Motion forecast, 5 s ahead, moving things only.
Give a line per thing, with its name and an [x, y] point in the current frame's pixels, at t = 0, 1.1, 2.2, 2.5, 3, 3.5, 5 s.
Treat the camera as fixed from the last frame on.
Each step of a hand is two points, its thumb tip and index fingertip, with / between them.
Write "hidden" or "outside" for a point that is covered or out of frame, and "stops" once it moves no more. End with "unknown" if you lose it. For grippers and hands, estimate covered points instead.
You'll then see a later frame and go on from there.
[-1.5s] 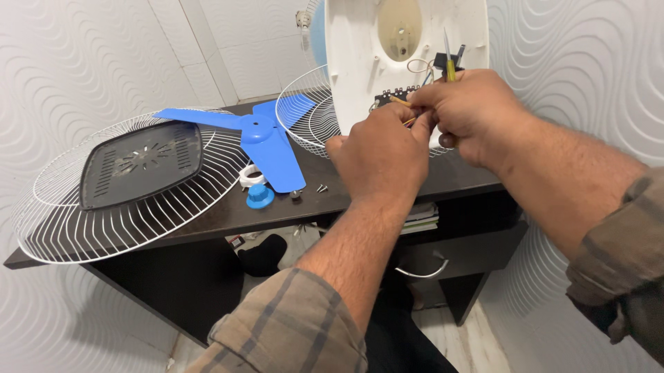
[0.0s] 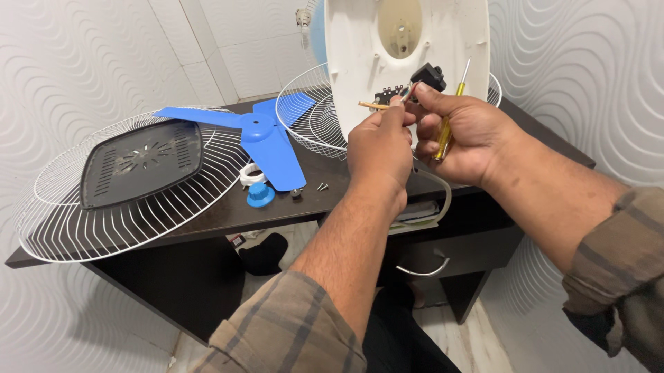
yellow-handled screwdriver: [453, 109] [457, 106] [461, 66] [460, 58] [452, 58] [455, 62] [461, 73]
cream cable with coloured wires: [446, 189] [438, 194] [421, 201] [417, 205] [424, 205] [421, 207] [427, 207]
black capacitor: [428, 78] [427, 79] [421, 61] [424, 74] [405, 56] stops
left hand: [399, 102]/[414, 125] [417, 97]/[430, 127] [426, 114]/[413, 110] [422, 118]/[423, 118] [412, 106]/[406, 116] [411, 101]/[407, 107] [414, 106]/[414, 102]
right hand: [423, 86]/[417, 97] [422, 80]/[421, 94] [417, 90]/[427, 89] [421, 96]/[446, 74] [403, 77]/[414, 80] [409, 82]/[409, 77] [411, 80]/[412, 81]

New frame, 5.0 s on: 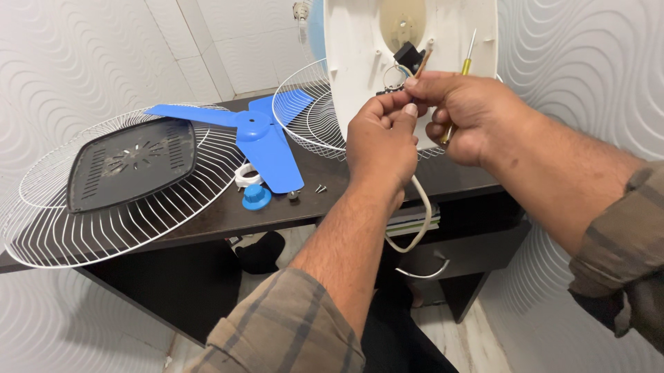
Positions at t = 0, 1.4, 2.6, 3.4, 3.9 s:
yellow-handled screwdriver: [463, 75] [458, 19] [422, 36] [436, 45] [414, 56]
cream cable with coloured wires: [427, 212] [404, 215] [419, 182] [415, 179] [401, 176]
black capacitor: [409, 56] [404, 32] [401, 35] [402, 38] hidden
left hand: [414, 109]/[414, 104] [418, 111]/[403, 99] [413, 102]/[406, 91] [411, 94]/[402, 83] [403, 85]/[394, 72]
right hand: [411, 82]/[412, 83] [414, 41]/[424, 40] [413, 53]/[407, 50] [431, 61]/[421, 39] [423, 81]/[411, 49]

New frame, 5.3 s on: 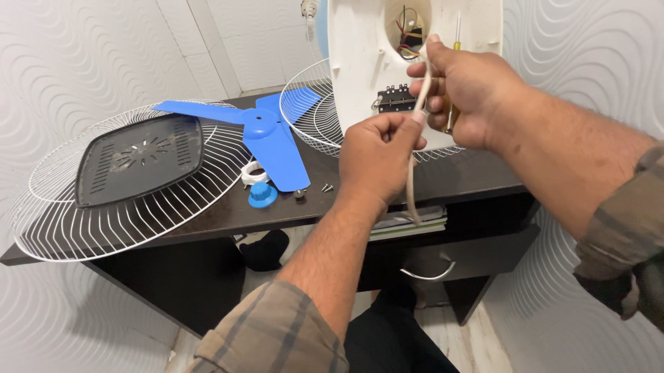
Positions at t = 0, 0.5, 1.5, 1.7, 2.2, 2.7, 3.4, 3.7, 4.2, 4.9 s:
yellow-handled screwdriver: [455, 62] [444, 75] [424, 132] [423, 130] [452, 98] [461, 98] [487, 74] [477, 84] [468, 77] [471, 65]
cream cable with coloured wires: [412, 155] [387, 119] [373, 81] [381, 81] [454, 42] [468, 60] [437, 83] [428, 84] [415, 86] [441, 39]
left hand: [421, 114]/[425, 126] [383, 57]/[392, 75] [371, 68]/[379, 81] [356, 56]/[383, 71] [356, 106]/[356, 109] [380, 104]/[384, 110] [358, 73]/[344, 70] [394, 85]/[347, 61] [412, 84]/[362, 57] [425, 75]/[379, 45]
right hand: [435, 40]/[416, 74] [411, 61]/[407, 95] [394, 175]/[400, 167] [392, 159]/[400, 166] [416, 105]/[409, 110] [423, 104]/[418, 111] [449, 69]/[445, 80] [442, 75]/[439, 87] [419, 95]/[446, 85] [443, 70]/[445, 72]

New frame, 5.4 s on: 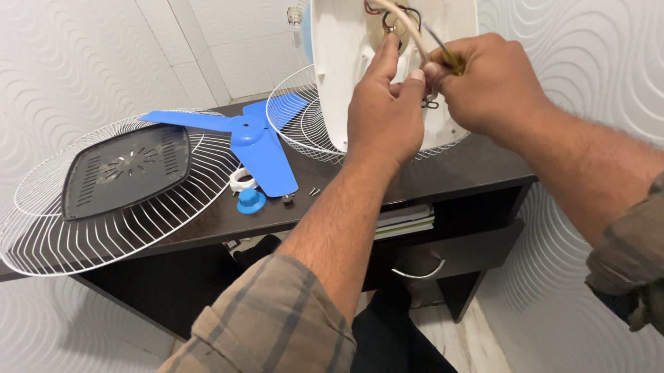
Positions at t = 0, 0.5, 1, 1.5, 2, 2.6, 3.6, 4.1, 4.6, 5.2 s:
yellow-handled screwdriver: [450, 59] [447, 13] [450, 13] [450, 41] [441, 54] [447, 18] [422, 41] [402, 72] [408, 80] [402, 59]
cream cable with coloured wires: [417, 39] [419, 32] [417, 49] [388, 55] [401, 44] [413, 25] [396, 26] [402, 21] [389, 26] [387, 29]
white table fan body: [392, 67] [392, 67] [392, 67] [392, 67] [392, 67] [396, 65] [403, 63] [409, 64] [406, 64] [400, 65]
left hand: [421, 69]/[389, 24] [455, 104]/[438, 78] [462, 102]/[456, 69] [411, 74]/[405, 60] [423, 55]/[391, 25] [371, 107]/[317, 72] [351, 136]/[349, 95] [353, 137]/[349, 96] [355, 137]/[347, 98] [347, 138]/[346, 106]
right hand: [429, 69]/[426, 75] [418, 36]/[427, 42] [415, 32]/[423, 34] [414, 57]/[420, 48] [420, 57]/[427, 42] [425, 7]/[437, 17] [421, 35]/[409, 26] [425, 79]/[392, 33] [416, 71]/[400, 19] [426, 69]/[407, 21]

